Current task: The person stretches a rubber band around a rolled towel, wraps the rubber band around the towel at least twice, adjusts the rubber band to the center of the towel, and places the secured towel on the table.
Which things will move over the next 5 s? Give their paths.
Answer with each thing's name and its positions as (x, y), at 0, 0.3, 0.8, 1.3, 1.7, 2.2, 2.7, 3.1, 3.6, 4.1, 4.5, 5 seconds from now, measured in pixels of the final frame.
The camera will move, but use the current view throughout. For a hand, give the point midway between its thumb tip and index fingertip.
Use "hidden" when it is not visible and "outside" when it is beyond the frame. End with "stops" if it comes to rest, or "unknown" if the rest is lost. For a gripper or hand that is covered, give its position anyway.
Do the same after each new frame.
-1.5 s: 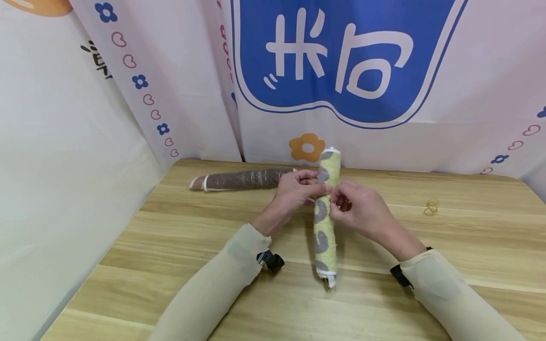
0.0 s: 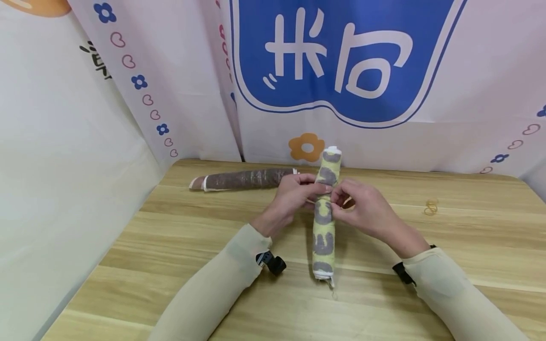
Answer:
rolled yellow and gray towel: (324, 211) (322, 207) (321, 207) (324, 207) (322, 206) (332, 202) (326, 204) (327, 204) (325, 195) (329, 190) (333, 188) (338, 184)
yellow rubber band: (324, 197) (322, 195) (322, 195) (320, 198) (321, 199) (329, 194) (322, 197) (322, 199) (323, 192) (327, 185) (331, 185) (337, 181)
left hand: (319, 185) (318, 181) (317, 179) (318, 181) (316, 180) (319, 181) (316, 184) (316, 184) (314, 175) (312, 173) (315, 171) (317, 172)
right hand: (325, 204) (323, 201) (326, 205) (322, 200) (325, 206) (330, 193) (323, 198) (326, 201) (323, 191) (323, 189) (327, 188) (332, 184)

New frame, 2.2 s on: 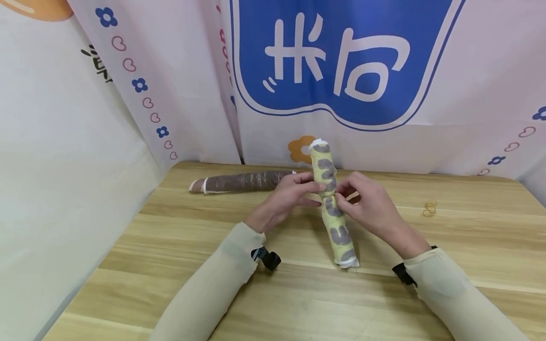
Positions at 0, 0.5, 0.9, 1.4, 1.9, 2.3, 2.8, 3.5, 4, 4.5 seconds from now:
rolled yellow and gray towel: (331, 204) (325, 206) (326, 206) (324, 197) (328, 192) (332, 190) (337, 186) (346, 182) (355, 181) (365, 182)
yellow rubber band: (328, 196) (322, 199) (322, 200) (322, 193) (327, 187) (331, 186) (336, 183) (345, 180) (354, 180) (363, 180)
left hand: (318, 183) (315, 186) (315, 186) (313, 177) (311, 175) (314, 173) (317, 174) (315, 177) (305, 180) (286, 182)
right hand: (330, 195) (322, 200) (325, 202) (322, 193) (322, 191) (327, 190) (331, 186) (341, 183) (349, 183) (360, 184)

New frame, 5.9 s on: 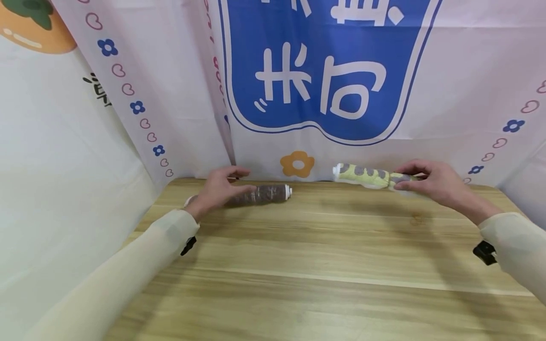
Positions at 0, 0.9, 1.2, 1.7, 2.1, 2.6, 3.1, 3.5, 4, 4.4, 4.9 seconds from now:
rolled yellow and gray towel: (392, 180) (416, 181) (423, 182) (429, 186) (429, 189) (427, 190) (426, 192) stops
yellow rubber band: (390, 180) (413, 180) (420, 181) (427, 185) (427, 188) (426, 190) (424, 192) (421, 194) stops
left hand: (245, 181) (233, 181) (231, 183) (230, 185) (231, 188) (234, 190) (235, 192) stops
right hand: (386, 180) (409, 180) (416, 181) (423, 185) (424, 187) (422, 189) (420, 191) (418, 192) stops

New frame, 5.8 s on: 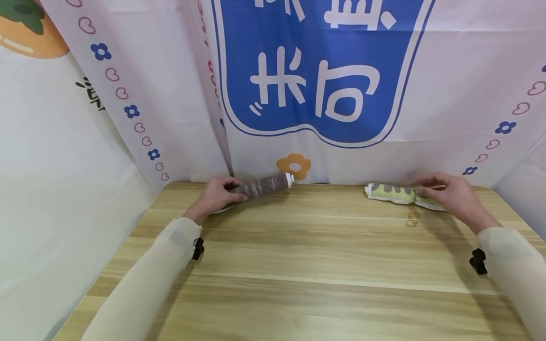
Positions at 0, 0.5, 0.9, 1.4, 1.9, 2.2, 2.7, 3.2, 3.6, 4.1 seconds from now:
rolled brown towel: (242, 191) (244, 189) (246, 188) (249, 189) (252, 190) (254, 190) (257, 191) (258, 192) stops
yellow rubber band: (412, 220) (412, 220) (412, 220) (412, 220) (412, 220) (412, 220) (413, 219) (413, 211) (406, 204) (400, 203)
left hand: (239, 192) (241, 190) (242, 189) (245, 190) (249, 189) (251, 190) (254, 191) (254, 192) (256, 194) (258, 195)
right hand: (408, 186) (404, 187) (403, 186) (401, 191) (403, 201) (406, 208) (406, 211) (403, 206) (399, 198) (399, 189)

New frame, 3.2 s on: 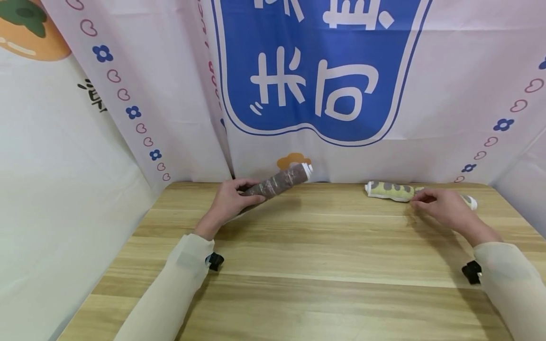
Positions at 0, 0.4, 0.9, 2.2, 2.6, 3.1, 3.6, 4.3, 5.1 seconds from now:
rolled brown towel: (258, 191) (260, 193) (262, 193) (275, 206) (275, 212) (275, 218) (275, 227) (276, 229) (277, 232)
yellow rubber band: (413, 208) (405, 202) (400, 201) (377, 205) (375, 205) (371, 207) (368, 208) (361, 212) (357, 213)
left hand: (255, 191) (257, 193) (259, 194) (272, 207) (273, 214) (272, 219) (274, 228) (279, 230) (294, 229)
right hand: (403, 204) (398, 196) (399, 187) (374, 196) (373, 198) (368, 201) (365, 203) (356, 207) (352, 209)

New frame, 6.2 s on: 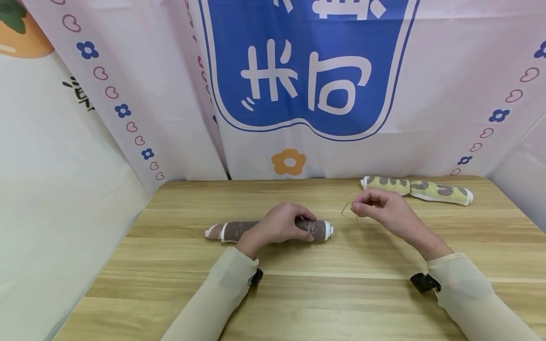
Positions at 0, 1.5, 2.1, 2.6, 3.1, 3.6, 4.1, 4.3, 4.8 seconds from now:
rolled brown towel: (270, 230) (286, 229) (288, 230) (285, 223) (280, 220) (279, 218) (286, 218) (290, 218) (291, 215)
yellow rubber band: (349, 210) (338, 212) (336, 214) (337, 210) (330, 207) (321, 210) (322, 206) (320, 201) (320, 201)
left hand: (307, 229) (316, 223) (321, 227) (313, 216) (308, 209) (306, 203) (305, 201) (302, 196) (299, 190)
right hand: (345, 206) (334, 205) (329, 213) (332, 208) (327, 210) (318, 216) (321, 211) stops

